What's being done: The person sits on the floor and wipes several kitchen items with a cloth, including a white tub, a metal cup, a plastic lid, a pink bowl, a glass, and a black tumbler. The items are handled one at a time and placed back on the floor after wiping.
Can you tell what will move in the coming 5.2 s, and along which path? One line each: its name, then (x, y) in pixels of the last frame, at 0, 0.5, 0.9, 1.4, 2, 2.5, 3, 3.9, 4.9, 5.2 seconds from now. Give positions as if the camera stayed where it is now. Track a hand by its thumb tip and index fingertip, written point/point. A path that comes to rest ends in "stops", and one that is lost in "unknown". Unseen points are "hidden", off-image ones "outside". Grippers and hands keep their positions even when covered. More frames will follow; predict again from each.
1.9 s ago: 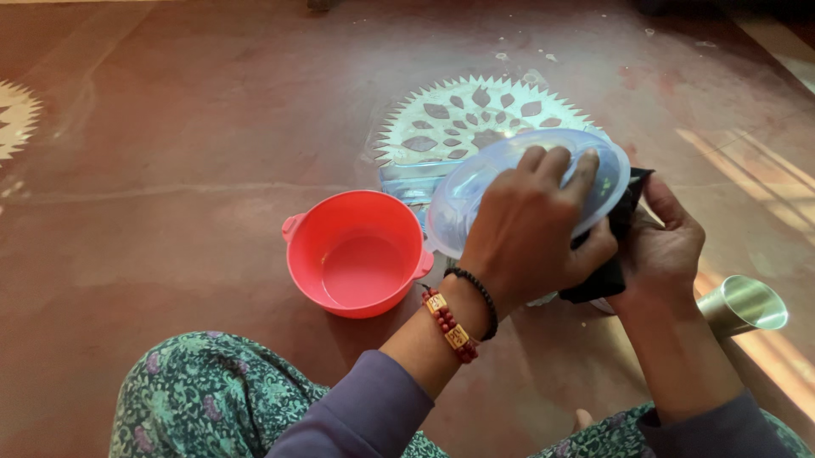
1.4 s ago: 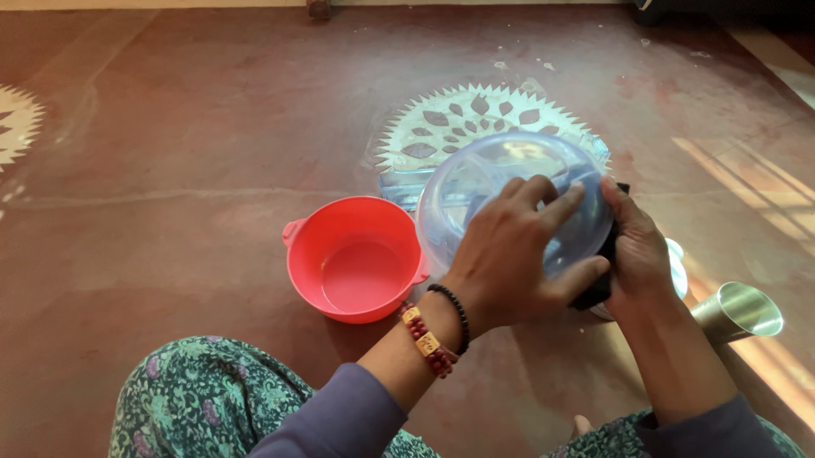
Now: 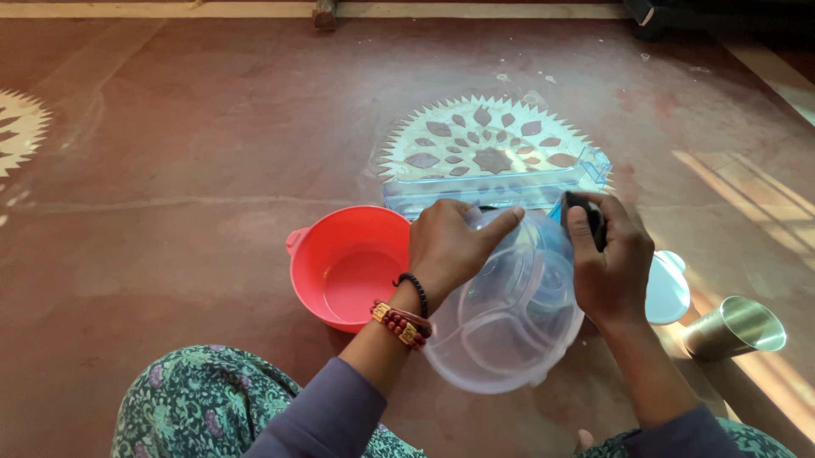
clear divided plastic lid: (502, 300) (502, 264) (504, 263) (502, 257) (536, 220) (572, 174) (582, 222) (585, 233) stops
pink bowl with handles: (359, 268) (359, 268) (359, 268) (359, 268) (359, 268) (359, 268) (359, 268) (359, 268) (349, 258) (338, 260)
black patterned cloth: (583, 221) (527, 254) (523, 258) (535, 240) (607, 230) (692, 220) (633, 228) (567, 220) (467, 278) (467, 273)
left hand: (521, 216)/(472, 248) (483, 176)/(485, 224) (473, 177)/(480, 217) (483, 164)/(487, 207) (507, 128)/(507, 175) (619, 209)/(613, 201) (589, 272)/(593, 273) (535, 266)/(538, 263) (406, 314)/(380, 263) (386, 294)/(390, 278)
right hand: (574, 209)/(578, 199) (512, 258)/(519, 205) (513, 259)/(517, 224) (533, 243)/(529, 199) (615, 210)/(626, 180) (700, 197)/(722, 175) (639, 217)/(637, 179) (564, 206)/(579, 174) (462, 268)/(466, 227) (464, 267)/(469, 224)

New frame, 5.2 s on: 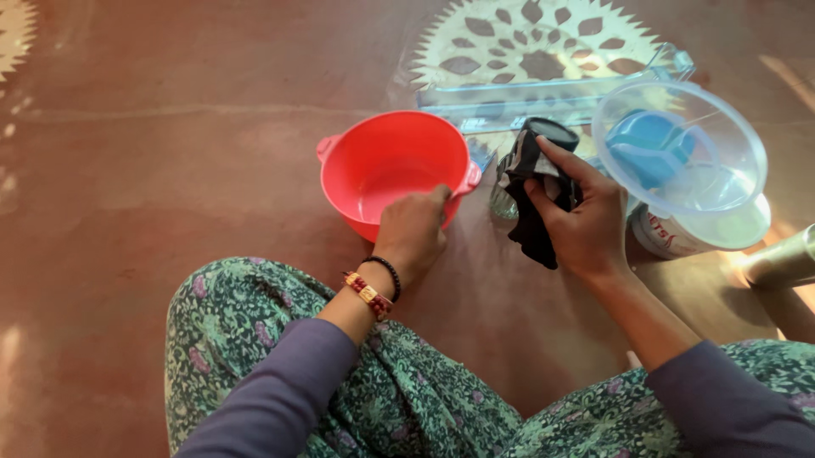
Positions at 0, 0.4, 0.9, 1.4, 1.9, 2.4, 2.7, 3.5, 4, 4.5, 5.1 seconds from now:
pink bowl with handles: (396, 176) (466, 199) (470, 232) (456, 241) (462, 232) (457, 248) (459, 238) (481, 225) (510, 226) (479, 207) (545, 210)
black patterned cloth: (534, 193) (573, 166) (551, 171) (478, 185) (519, 184) (482, 191) (498, 179) (550, 175) (580, 183) (546, 172) (619, 194)
left hand: (439, 216)/(443, 199) (442, 135)/(450, 163) (463, 153)/(462, 187) (451, 152)/(456, 177) (455, 152)/(457, 177) (452, 155)/(454, 177) (454, 153)/(459, 178) (508, 129)/(491, 156) (548, 134)/(517, 154) (530, 119)/(508, 150) (564, 100)/(558, 137)
right hand: (531, 186)/(542, 138) (577, 152)/(596, 108) (550, 175)/(557, 122) (481, 218)/(478, 178) (515, 173)/(506, 160) (479, 217)/(471, 184) (496, 191)/(493, 165) (545, 171)/(538, 138) (579, 155)/(566, 138) (549, 178)/(556, 139) (632, 137)/(589, 135)

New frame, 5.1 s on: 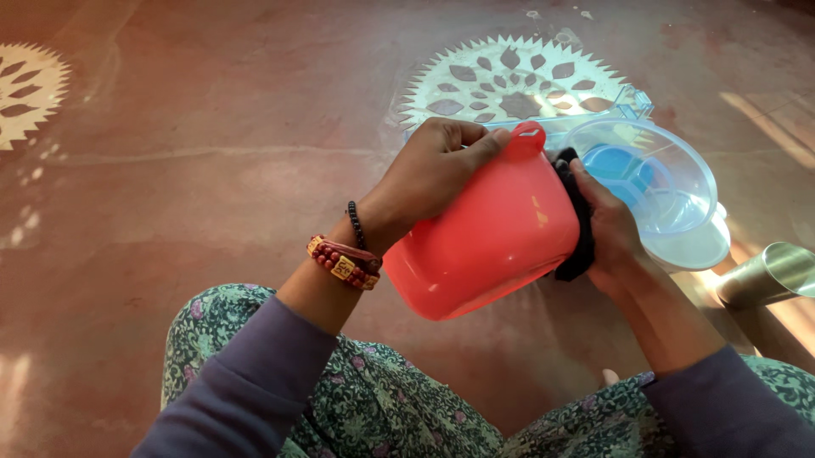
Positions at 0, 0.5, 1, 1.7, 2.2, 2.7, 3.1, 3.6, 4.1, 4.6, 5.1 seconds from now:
pink bowl with handles: (481, 226) (501, 236) (498, 246) (488, 257) (477, 225) (492, 215) (492, 182) (498, 209) (488, 226) (484, 256) (478, 211)
black patterned cloth: (574, 214) (593, 187) (586, 197) (558, 218) (585, 176) (602, 165) (611, 167) (613, 168) (598, 176) (572, 183) (561, 178)
left hand: (506, 133)/(507, 165) (477, 118)/(479, 164) (462, 124)/(469, 153) (529, 154)/(501, 184) (419, 122)/(412, 162) (403, 149)/(425, 158) (396, 149)/(413, 157) (423, 139)/(437, 159) (459, 137)/(456, 151) (540, 175)/(482, 192) (495, 113)/(459, 166)
right hand: (579, 163)/(544, 162) (598, 152)/(564, 161) (587, 153)/(562, 181) (546, 169)/(529, 194) (578, 155)/(569, 158) (618, 145)/(582, 148) (607, 148)/(586, 151) (621, 147)/(594, 148) (601, 156)/(578, 157) (571, 170)/(552, 169) (574, 163)/(551, 151)

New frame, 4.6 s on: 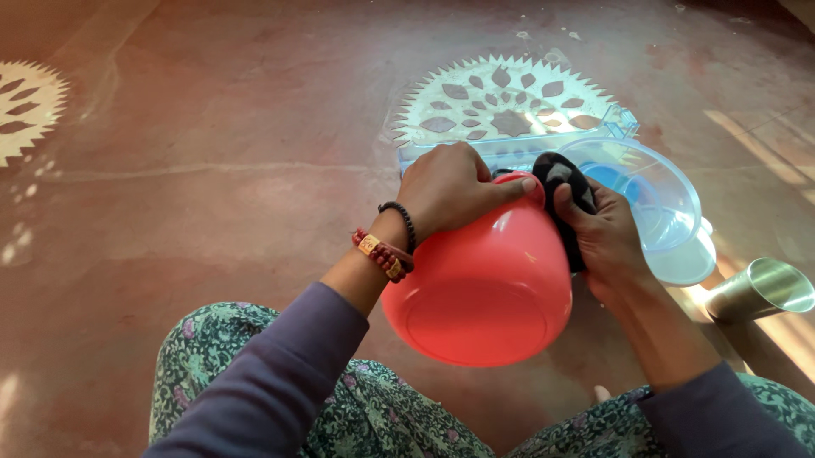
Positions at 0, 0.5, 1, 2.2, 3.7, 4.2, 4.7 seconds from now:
pink bowl with handles: (479, 270) (471, 226) (476, 228) (489, 176) (525, 201) (523, 188) (498, 195)
black patterned cloth: (564, 197) (553, 193) (558, 197) (546, 183) hidden (635, 186) (554, 235)
left hand: (532, 190)/(475, 207) (487, 130)/(453, 182) (510, 136)/(466, 191) (439, 108)/(463, 164) (436, 125)/(454, 125) (430, 107)/(440, 141) (419, 107)/(444, 164)
right hand: (563, 185)/(544, 184) (565, 178)/(543, 167) (574, 171)/(544, 163) (556, 193)/(566, 134) (636, 169)/(606, 161) (673, 147)/(636, 185) (550, 241)/(560, 214)

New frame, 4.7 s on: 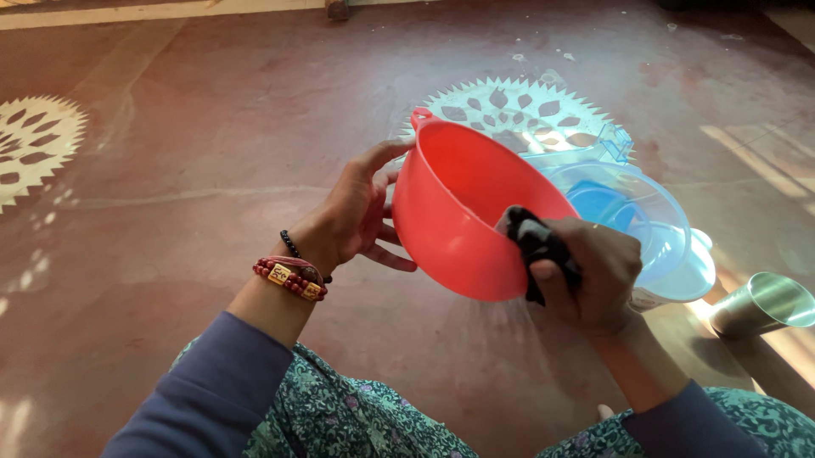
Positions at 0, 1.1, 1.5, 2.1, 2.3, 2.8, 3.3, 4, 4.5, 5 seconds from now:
pink bowl with handles: (484, 210) (541, 229) (542, 215) (473, 195) (433, 185) (368, 209) (368, 222) (394, 236) (397, 240) (383, 249)
black patterned cloth: (537, 247) (533, 266) (532, 225) (472, 258) (430, 226) (364, 226) (386, 225) (411, 245) (399, 244) (406, 237)
left hand: (405, 130)/(435, 182) (534, 193)/(476, 144) (524, 181)/(464, 126) (422, 162)/(359, 129) (379, 168)/(335, 146) (309, 196)/(287, 201) (315, 225)/(303, 230) (335, 241)/(332, 240) (340, 251)/(338, 253) (350, 239)/(326, 202)
right hand: (533, 253)/(543, 227) (503, 251)/(498, 229) (527, 226)/(528, 208) (435, 226)/(419, 228) (398, 192)/(381, 195) (380, 246)/(352, 248) (382, 221)/(380, 221) (412, 230)/(415, 213) (407, 233)/(385, 214) (409, 209)/(397, 201)

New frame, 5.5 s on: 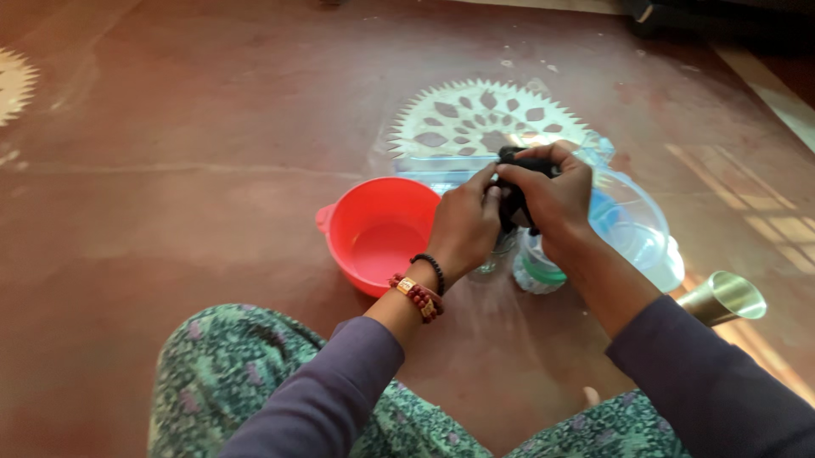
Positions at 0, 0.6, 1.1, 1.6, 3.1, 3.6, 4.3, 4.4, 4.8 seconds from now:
clear divided plastic lid: (601, 229) (594, 224) (587, 224) (596, 228) (578, 175) (574, 177) (574, 179) (564, 165) (471, 182)
black patterned cloth: (518, 191) (630, 180) (613, 194) (624, 193) (604, 203) (574, 189) (581, 186) (569, 187) (484, 211)
left hand: (499, 185)/(500, 161) (550, 222)/(529, 209) (551, 218)/(522, 213) (547, 218)/(536, 213) (558, 198)/(535, 167) (561, 208)/(540, 173) (558, 199)/(537, 165) (544, 185)/(520, 155) (431, 201)/(419, 183)
right hand: (504, 167)/(519, 160) (607, 189)/(622, 175) (592, 201)/(606, 183) (602, 199)/(620, 176) (592, 203)/(624, 170) (568, 216)/(576, 175) (573, 210)/(586, 169) (562, 217)/(564, 178) (512, 242)/(471, 226)

